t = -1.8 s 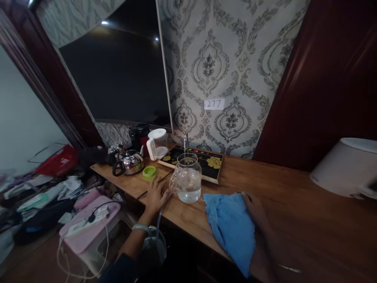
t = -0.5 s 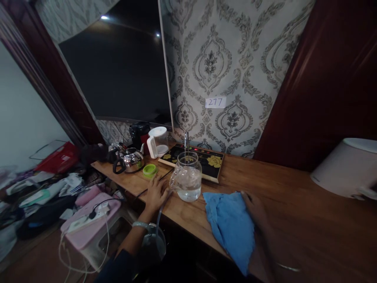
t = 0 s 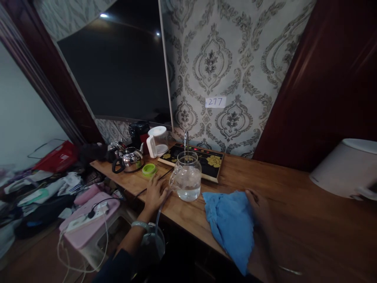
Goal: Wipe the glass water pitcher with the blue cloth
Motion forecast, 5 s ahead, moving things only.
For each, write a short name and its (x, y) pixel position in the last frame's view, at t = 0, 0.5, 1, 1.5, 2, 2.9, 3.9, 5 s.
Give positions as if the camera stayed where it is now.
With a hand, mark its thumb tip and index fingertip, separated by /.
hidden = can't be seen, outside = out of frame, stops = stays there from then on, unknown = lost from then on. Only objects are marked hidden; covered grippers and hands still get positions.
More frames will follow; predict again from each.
blue cloth: (231, 225) (231, 225) (231, 225) (231, 225) (228, 224) (140, 207) hidden (234, 210)
left hand: (167, 187)/(167, 180) (167, 188)/(166, 181) (167, 188)/(166, 180) (166, 187)/(164, 178) (162, 183)/(160, 175) (139, 193)/(137, 181) unknown
right hand: (245, 191)/(242, 191) (243, 191)/(240, 192) (242, 193)/(239, 193) (243, 193)/(240, 193) (231, 205)/(234, 196) (200, 203)/(196, 194) (192, 167)/(192, 156) (232, 195)/(233, 192)

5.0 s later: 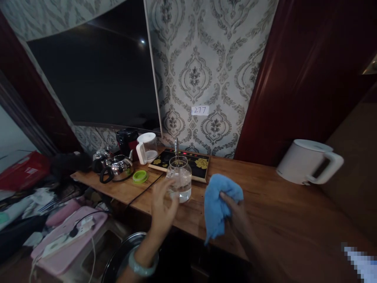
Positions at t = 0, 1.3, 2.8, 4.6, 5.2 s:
blue cloth: (220, 203) (195, 167) (159, 170) (218, 201) (205, 206)
left hand: (179, 193)/(178, 182) (169, 178)/(170, 174) (161, 161)/(163, 155) (194, 217)/(190, 197) (200, 228)/(197, 203)
right hand: (219, 191)/(220, 190) (191, 160)/(192, 160) (183, 178)/(186, 163) (212, 214)/(210, 192) (212, 214)/(212, 197)

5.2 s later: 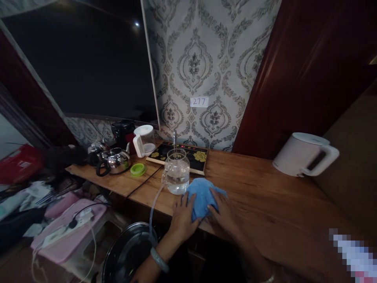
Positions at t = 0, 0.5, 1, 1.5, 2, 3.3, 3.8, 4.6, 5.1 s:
blue cloth: (202, 197) (208, 208) (216, 214) (228, 209) (234, 200) (275, 221) stops
left hand: (198, 218)/(195, 195) (198, 212)/(200, 198) (210, 210)/(214, 200) (197, 209)/(194, 200) (189, 210)/(186, 205) (196, 235)/(205, 231) (201, 248)/(201, 255) (163, 181)/(158, 176) (169, 170)/(167, 181)
right hand: (210, 204)/(210, 189) (218, 207)/(216, 197) (220, 215)/(223, 195) (234, 215)/(242, 195) (241, 220)/(238, 198) unknown

